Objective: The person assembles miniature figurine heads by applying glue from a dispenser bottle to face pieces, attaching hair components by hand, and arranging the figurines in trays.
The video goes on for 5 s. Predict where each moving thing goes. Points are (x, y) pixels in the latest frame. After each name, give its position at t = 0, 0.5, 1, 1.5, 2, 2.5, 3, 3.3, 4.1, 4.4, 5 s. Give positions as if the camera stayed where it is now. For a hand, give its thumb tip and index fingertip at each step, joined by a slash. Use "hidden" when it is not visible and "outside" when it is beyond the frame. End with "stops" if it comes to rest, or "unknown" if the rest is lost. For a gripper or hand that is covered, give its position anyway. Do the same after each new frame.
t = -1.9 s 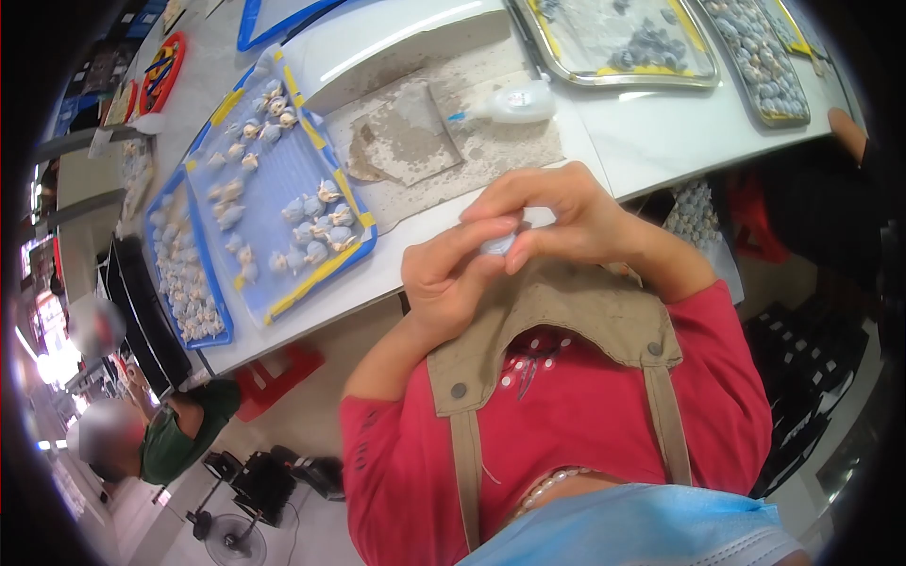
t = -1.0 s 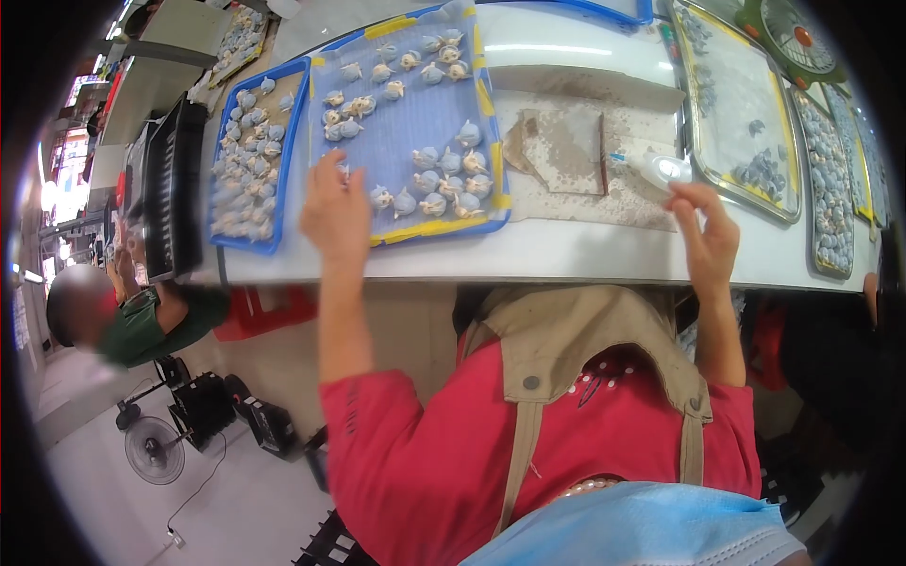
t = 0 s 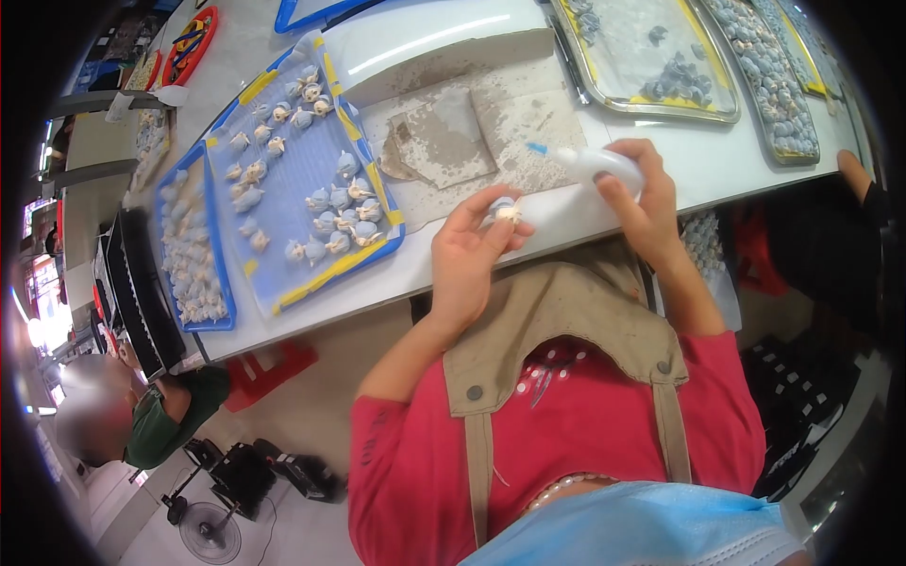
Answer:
white glue bottle with blue nozzle: (597, 167) (592, 230) (579, 231) (589, 220) (577, 171) (538, 129) stops
blue-haired figurine head: (504, 212) (490, 225) (481, 229) (494, 222) (480, 223) (485, 229) (507, 217) (508, 220) (490, 232) (520, 240) (530, 262)
small blue hair piece: hidden hidden hidden hidden hidden (672, 64) (588, 101) (513, 221) (490, 229) (521, 239) (533, 262)
left hand: (509, 223)/(501, 187) (508, 238)/(494, 201) (502, 244)/(488, 207) (500, 236)/(490, 203) (482, 231)/(478, 201) (491, 246)/(485, 205) (510, 230)/(506, 193) (497, 228)/(499, 186) (493, 243)/(489, 210) (529, 261)/(522, 205) (527, 275)/(539, 245)
right hand: (591, 185)/(606, 160) (576, 240)/(607, 208) (557, 240)/(585, 212) (571, 227)/(602, 203) (567, 178)/(588, 158) (656, 57)/(655, 44) (590, 114)/(582, 86) (521, 230)/(515, 207) (518, 236)/(519, 226) (529, 261)/(501, 203) (540, 278)/(514, 234)

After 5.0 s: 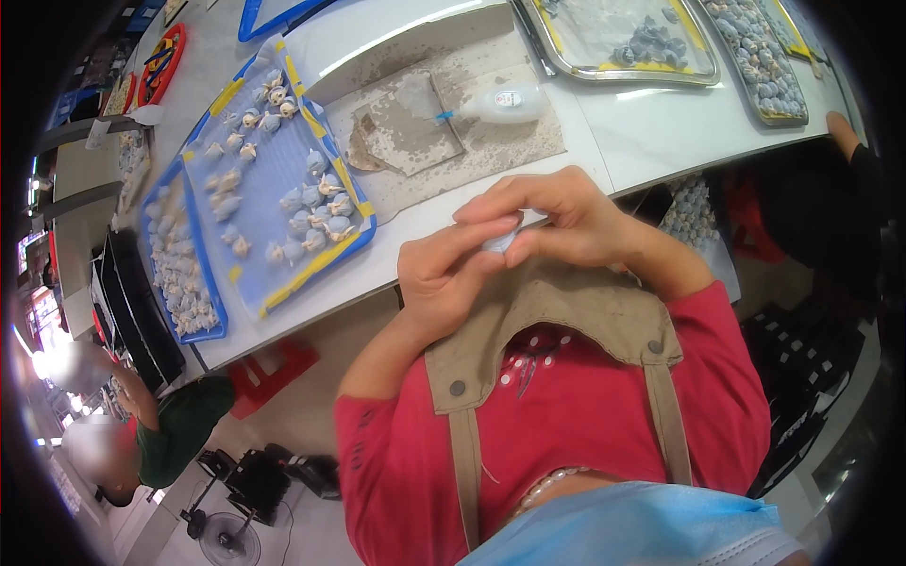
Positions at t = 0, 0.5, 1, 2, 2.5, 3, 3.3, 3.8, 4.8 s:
white glue bottle with blue nozzle: (504, 106) (504, 106) (504, 106) (553, 182) (539, 204) (547, 195) (547, 193) (528, 119) (499, 101)
blue-haired figurine head: (500, 241) (333, 171) (294, 175) stops
blue-haired figurine head: (241, 246) (241, 246) (238, 247) (464, 200) (457, 207) (456, 206) (459, 205) (451, 206) (476, 202)
left hand: (496, 254)/(505, 222) (336, 185)/(313, 157) (230, 242)/(215, 241) (469, 211)/(454, 175) (465, 223)/(450, 189) (457, 218)/(445, 185) (461, 216)/(449, 186) (445, 215)/(439, 187) (476, 210)/(473, 174)
right hand: (507, 256)/(476, 213) (443, 234)/(407, 185) (520, 104)/(516, 90) (542, 199)/(566, 161) (516, 219)/(542, 182) (523, 209)/(555, 172) (524, 204)/(553, 172) (509, 120)/(529, 102) (625, 17)/outside

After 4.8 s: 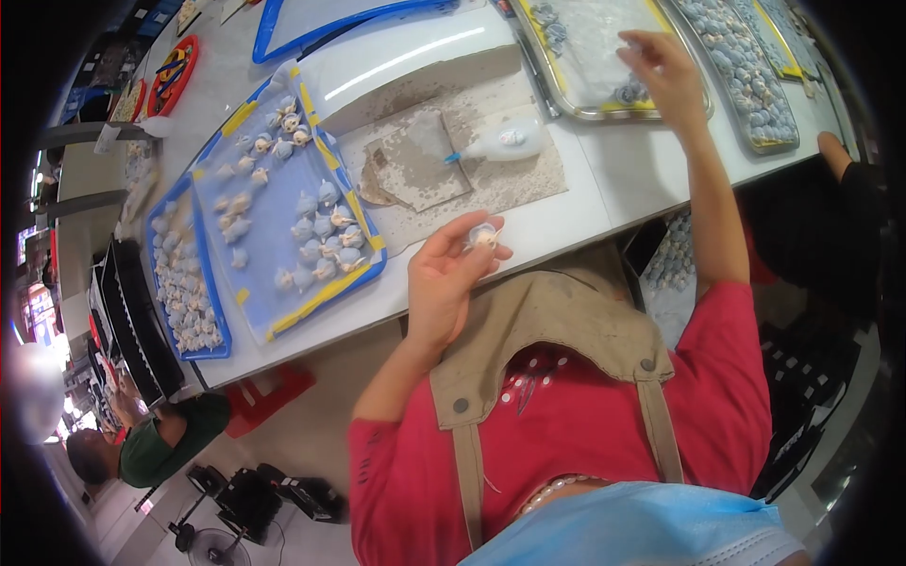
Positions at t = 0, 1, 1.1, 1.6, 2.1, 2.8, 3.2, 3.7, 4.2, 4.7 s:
white glue bottle with blue nozzle: (505, 143) (505, 143) (505, 143) (505, 143) (505, 143) (505, 143) (506, 141) (509, 147) (535, 157) (546, 238)
blue-haired figurine head: (481, 238) (479, 235) (479, 240) (498, 253) (503, 266) (292, 247) stops
blue-haired figurine head: (238, 258) (238, 258) (238, 258) (238, 258) (238, 258) (238, 256) (236, 263) (426, 226) (446, 227) (460, 240)
small blue hair piece: hidden (470, 236) (472, 241) (504, 250) (503, 267) hidden hidden hidden hidden hidden
left hand: (485, 249)/(482, 214) (476, 249)/(472, 214) (482, 251)/(478, 219) (513, 274)/(505, 223) (509, 283)/(515, 249) (242, 271)/(229, 258) (242, 264)/(230, 250) (409, 238)/(417, 200) (453, 242)/(438, 205) (469, 255)/(452, 221)
right hand: (626, 58)/(623, 39) (497, 247)/(486, 241) (500, 247)/(490, 243) (515, 272)/(477, 216) (515, 290)/(481, 246) (483, 216)/(463, 190) (516, 126)/(515, 100) (516, 163)/(526, 126) (534, 177)/(545, 150) (526, 251)/(557, 216)

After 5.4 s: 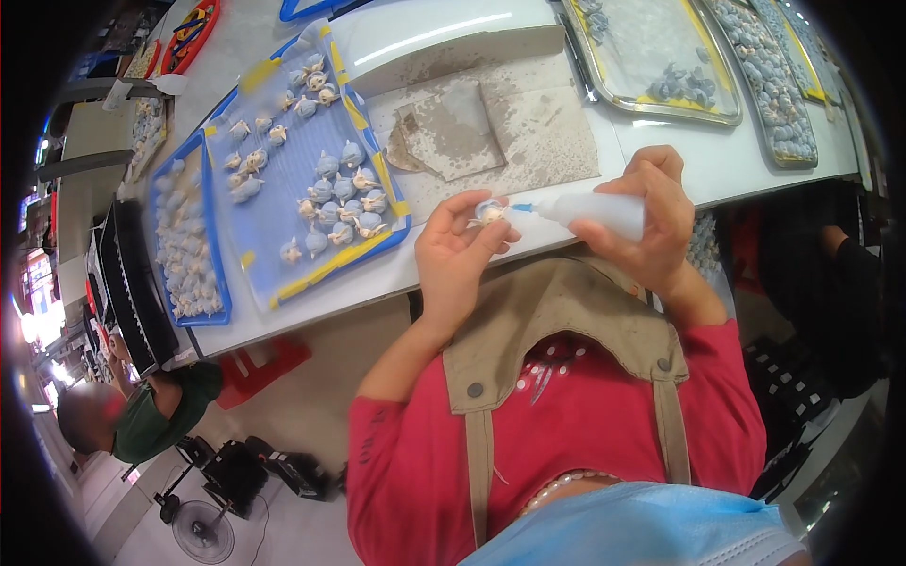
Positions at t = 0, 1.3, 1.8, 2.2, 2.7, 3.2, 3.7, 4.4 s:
white glue bottle with blue nozzle: (595, 212) (562, 108) stops
blue-haired figurine head: (488, 214) (512, 201) (538, 194) (514, 204) (524, 207) (556, 207) (529, 221) (576, 228)
small blue hair piece: hidden hidden (620, 104) (513, 210) (511, 211) (527, 216) (508, 225) (536, 234)
left hand: (500, 223)/(486, 193) (480, 208)/(494, 195) (526, 223)/(515, 181) (515, 225)/(503, 181) (517, 223)/(512, 194) (533, 234)/(522, 190) (510, 236)/(509, 206) (533, 250)/(542, 212)
right hand: (574, 222)/(608, 193) (690, 79)/(682, 64) (629, 112)/(620, 88) (532, 226)/(525, 200) (540, 221)/(537, 212) (550, 229)/(553, 211) (538, 231)/(535, 219) (544, 263)/(519, 208)

